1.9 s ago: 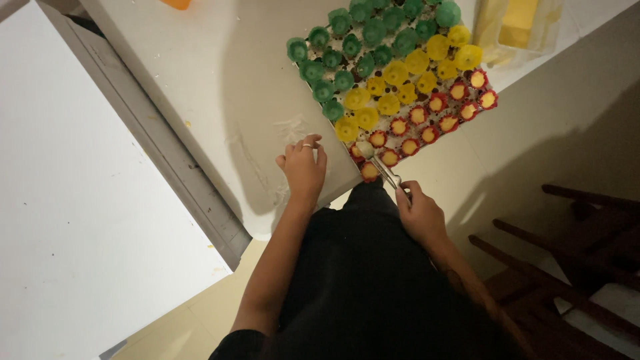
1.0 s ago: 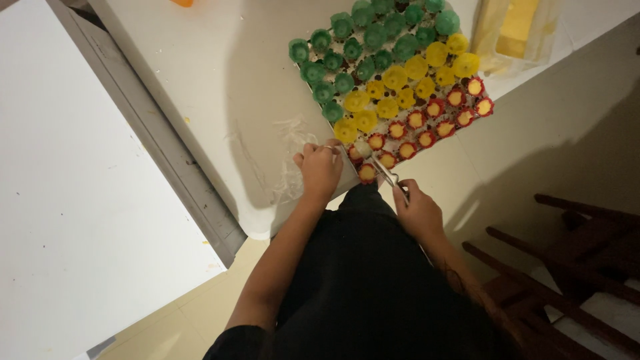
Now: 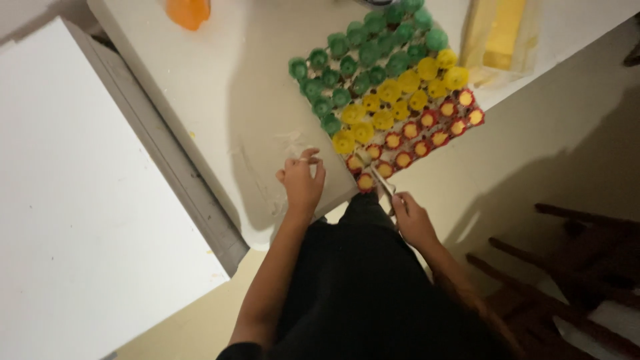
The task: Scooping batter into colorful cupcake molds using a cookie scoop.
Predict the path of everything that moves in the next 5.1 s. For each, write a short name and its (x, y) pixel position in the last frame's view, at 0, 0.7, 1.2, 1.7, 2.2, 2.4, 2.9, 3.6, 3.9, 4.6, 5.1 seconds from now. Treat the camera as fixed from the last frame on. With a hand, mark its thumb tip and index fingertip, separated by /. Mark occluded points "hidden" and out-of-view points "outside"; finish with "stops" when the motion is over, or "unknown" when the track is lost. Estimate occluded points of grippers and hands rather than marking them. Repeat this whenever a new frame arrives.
metal cookie scoop: (380, 179) (533, 55) (485, 60) (520, 67) (515, 98) (501, 106) (389, 157) (384, 157) stops
left hand: (321, 165)/(318, 151) (334, 160)/(326, 144) (338, 155)/(325, 145) (332, 154)/(322, 143) (322, 160)/(314, 147) (333, 159)/(326, 148) (331, 155)/(326, 145) (332, 158)/(325, 148) (332, 159)/(326, 148) (339, 152)/(336, 138) (329, 144)/(328, 132)
right hand: (396, 197)/(391, 203) (548, 69)/(545, 77) (495, 63)/(495, 72) (547, 75)/(528, 88) (528, 111)/(511, 119) (512, 129)/(495, 136) (406, 175)/(400, 176) (398, 173)/(399, 164) stops

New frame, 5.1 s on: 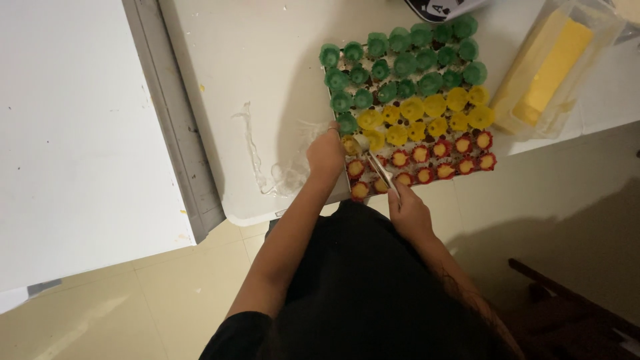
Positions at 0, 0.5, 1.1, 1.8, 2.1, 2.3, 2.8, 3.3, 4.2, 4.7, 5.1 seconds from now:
metal cookie scoop: (381, 170) (380, 169) (383, 168) (387, 173) (449, 165) (541, 135) (508, 112) (535, 137) (408, 174) (393, 170) (391, 170)
left hand: (333, 139)/(335, 127) (336, 144)/(334, 129) (331, 157)/(328, 144) (307, 173)/(304, 153) (306, 173)/(302, 150) (307, 167)/(304, 149) (315, 166)/(313, 147) (316, 164)/(315, 146) (336, 166)/(336, 152) (328, 165)/(328, 152) (324, 166)/(323, 153)
right hand: (391, 189)/(393, 181) (389, 190)/(393, 179) (392, 189)/(394, 180) (402, 183)/(389, 192) (474, 184)/(443, 185) (555, 154)/(533, 155) (515, 106)/(507, 121) (557, 151)/(532, 158) (424, 193)/(409, 194) (400, 191)/(400, 192) (398, 193)/(406, 189)

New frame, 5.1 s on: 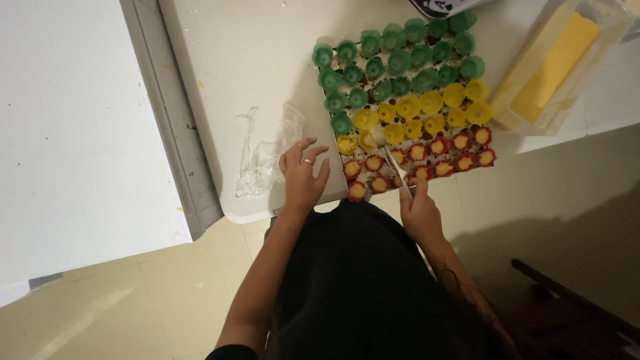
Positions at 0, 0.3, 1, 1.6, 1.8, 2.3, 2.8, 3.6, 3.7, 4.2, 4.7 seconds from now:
metal cookie scoop: (395, 165) (395, 165) (397, 165) (399, 171) (400, 170) (436, 167) (543, 126) (545, 125) (544, 125) (564, 134) (541, 151)
left hand: (326, 163)/(325, 149) (327, 163)/(326, 150) (342, 159)/(342, 146) (342, 160)/(343, 148) (336, 160)/(338, 147) (335, 161)/(337, 147) (376, 160)/(385, 145) (394, 156)/(396, 133) (396, 154)/(397, 133) (377, 147)/(380, 124) (367, 148)/(367, 126)
right hand: (402, 188)/(411, 184) (401, 187)/(409, 182) (407, 186)/(408, 183) (411, 186)/(402, 186) (420, 182)/(399, 183) (446, 192)/(434, 176) (555, 117)/(549, 144) (560, 128)/(544, 137) (557, 127)/(542, 135) (598, 136)/(567, 145) (557, 166)/(533, 171)

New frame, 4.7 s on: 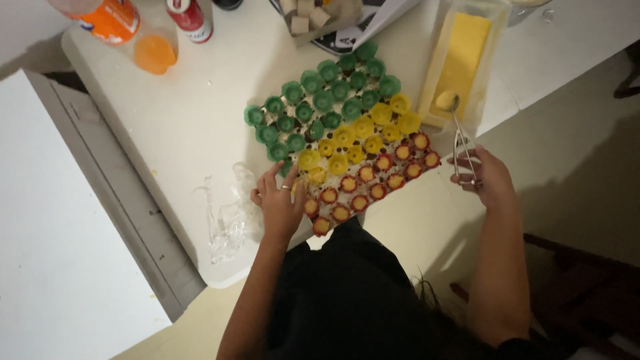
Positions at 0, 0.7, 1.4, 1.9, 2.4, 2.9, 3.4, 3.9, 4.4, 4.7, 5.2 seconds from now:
metal cookie scoop: (461, 140) (369, 173) (367, 174) (366, 174) (368, 174) (367, 177) (367, 178) (407, 154) (452, 96) (457, 100) (485, 125)
left hand: (302, 186)/(296, 166) (301, 191)/(293, 173) (299, 194)/(291, 176) (338, 184)/(337, 163) (339, 182)/(336, 165) (330, 188)/(327, 169) (299, 193)/(295, 177) (289, 195)/(283, 177) (286, 193)/(283, 178) (282, 192)/(279, 176) (287, 189)/(284, 174)
right hand: (478, 149)/(462, 159) (382, 192)/(378, 203) (377, 192)/(378, 201) (377, 193)/(379, 201) (380, 195)/(381, 203) (379, 191)/(375, 205) (383, 189)/(373, 199) (425, 172)/(414, 171) (460, 94)/(458, 116) (472, 90)/(464, 103) (507, 134)/(486, 133)

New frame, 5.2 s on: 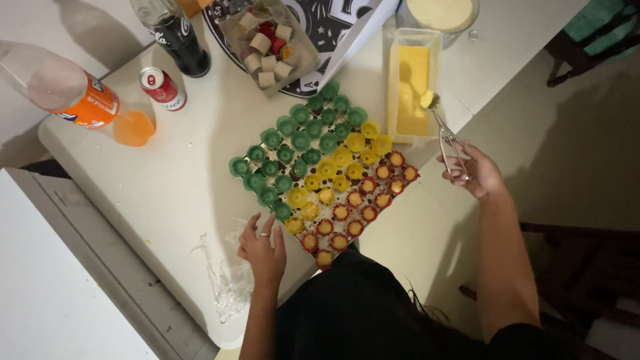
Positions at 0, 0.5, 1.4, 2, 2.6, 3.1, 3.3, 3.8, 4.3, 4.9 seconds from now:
metal cookie scoop: (447, 138) (432, 149) (368, 195) (365, 196) (364, 193) (361, 193) (359, 192) (362, 193) (361, 194) (370, 194)
right hand: (467, 143)/(450, 144) (454, 164)/(437, 162) (380, 213)/(384, 200) (378, 214)/(381, 200) (379, 209)/(380, 198) (375, 209)/(378, 198) (373, 209)/(376, 196) (375, 212)/(379, 197) (374, 212)/(376, 199) (387, 205)/(379, 197)

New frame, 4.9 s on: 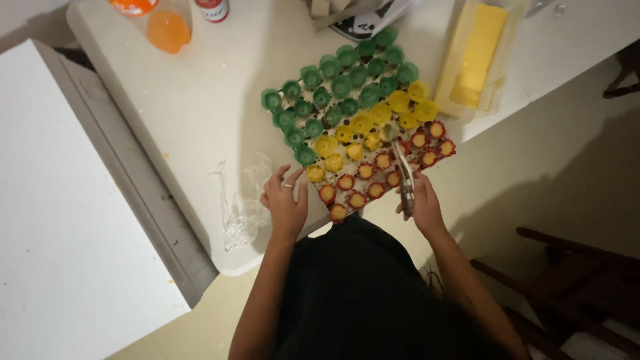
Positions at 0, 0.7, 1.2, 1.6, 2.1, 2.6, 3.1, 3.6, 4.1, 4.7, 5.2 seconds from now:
metal cookie scoop: (402, 165) (493, 115) (464, 105) (491, 113) (466, 145) (414, 158) (411, 153) stops
left hand: (305, 184)/(302, 169) (300, 183)/(298, 168) (301, 182)/(298, 167) (301, 183)/(300, 168) (300, 186)/(300, 171) (296, 190)/(294, 175) stops
right hand: (419, 180)/(410, 170) (502, 118)/(496, 122) (469, 96)/(467, 109) (513, 122)/(493, 122) (481, 156)/(465, 152) (419, 178)/(422, 165) (415, 173)/(423, 161) stops

